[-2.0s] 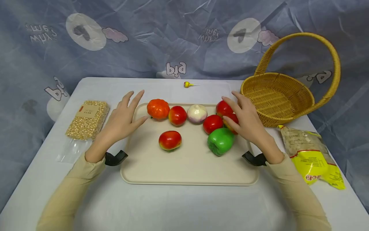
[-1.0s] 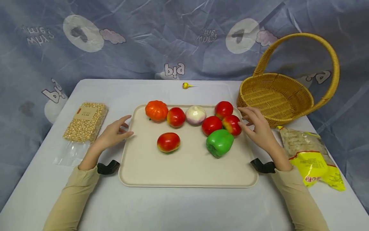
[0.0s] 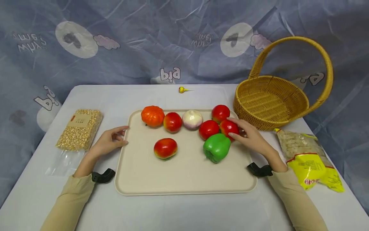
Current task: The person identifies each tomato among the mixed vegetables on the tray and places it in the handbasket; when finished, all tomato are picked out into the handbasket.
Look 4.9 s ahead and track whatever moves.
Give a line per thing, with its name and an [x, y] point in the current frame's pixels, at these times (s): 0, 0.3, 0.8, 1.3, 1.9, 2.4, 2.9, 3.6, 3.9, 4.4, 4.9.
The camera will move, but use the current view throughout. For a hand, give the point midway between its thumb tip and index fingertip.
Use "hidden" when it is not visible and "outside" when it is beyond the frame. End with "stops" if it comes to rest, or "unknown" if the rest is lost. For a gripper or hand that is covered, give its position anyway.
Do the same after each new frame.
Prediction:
red tomato: [229, 129] [231, 128] [238, 121] [252, 106] [259, 98] [261, 101] [267, 101] stops
right hand: [234, 127] [235, 126] [242, 120] [255, 103] [263, 92] [265, 95] [271, 95] [273, 94] [275, 92] [277, 87] [268, 86]

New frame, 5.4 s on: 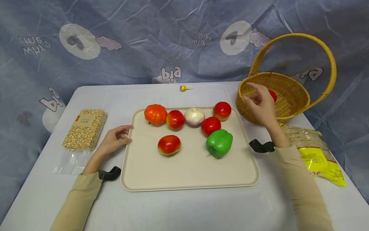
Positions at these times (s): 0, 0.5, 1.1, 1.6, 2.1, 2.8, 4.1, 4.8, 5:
red tomato: [222, 111] [222, 111] [222, 111] [222, 111] [224, 109] [235, 100] [260, 100] [261, 97] [261, 95]
right hand: [250, 91] [234, 102] [226, 110] [225, 112] [227, 109] [240, 100] [262, 97] [265, 93] [266, 92]

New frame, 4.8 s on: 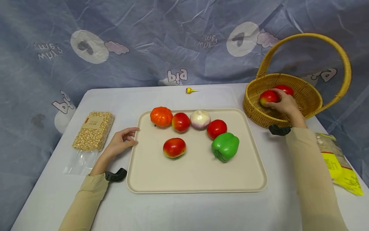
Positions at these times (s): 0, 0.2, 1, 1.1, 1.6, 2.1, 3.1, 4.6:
red tomato: [269, 99] [268, 97] [265, 96] [265, 96] [263, 93] stops
right hand: [273, 95] [274, 94] [275, 92] [275, 92] [276, 87] [263, 92] [232, 116] [223, 122]

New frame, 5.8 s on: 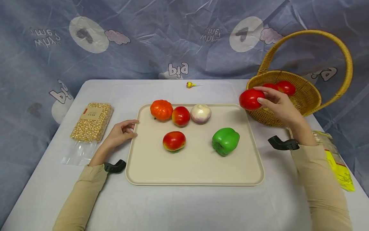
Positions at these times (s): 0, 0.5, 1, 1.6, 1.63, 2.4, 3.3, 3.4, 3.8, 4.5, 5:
red tomato: [251, 99] [268, 94] [266, 98] [265, 95] [265, 95] [262, 93] stops
right hand: [260, 94] [278, 90] [273, 91] [270, 89] [270, 89] [269, 89] [274, 84] [273, 83] [265, 84] [239, 94] [208, 113]

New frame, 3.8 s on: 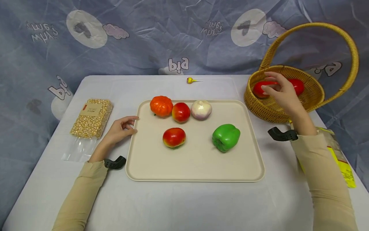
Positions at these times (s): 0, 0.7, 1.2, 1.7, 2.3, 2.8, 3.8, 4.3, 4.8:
red tomato: [174, 137] [174, 137] [174, 137] [174, 137] [174, 137] [174, 138] [182, 143] [199, 129] [228, 111]
right hand: [267, 79] [241, 91] [208, 109] [189, 124] [178, 131] [176, 134] [184, 145] [202, 131] [231, 112]

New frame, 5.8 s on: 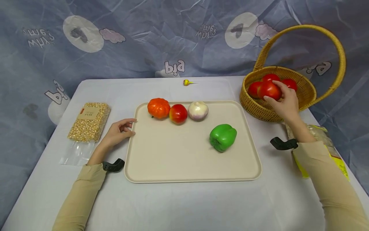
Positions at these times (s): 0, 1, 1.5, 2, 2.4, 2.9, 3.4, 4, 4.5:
green bell pepper: [223, 137] [223, 137] [223, 137] [223, 137] [223, 137] [223, 137] [223, 137] [221, 137] [214, 138]
right hand: [274, 88] [280, 90] [281, 90] [283, 89] [280, 84] [262, 84] [237, 85] [210, 92] [190, 103]

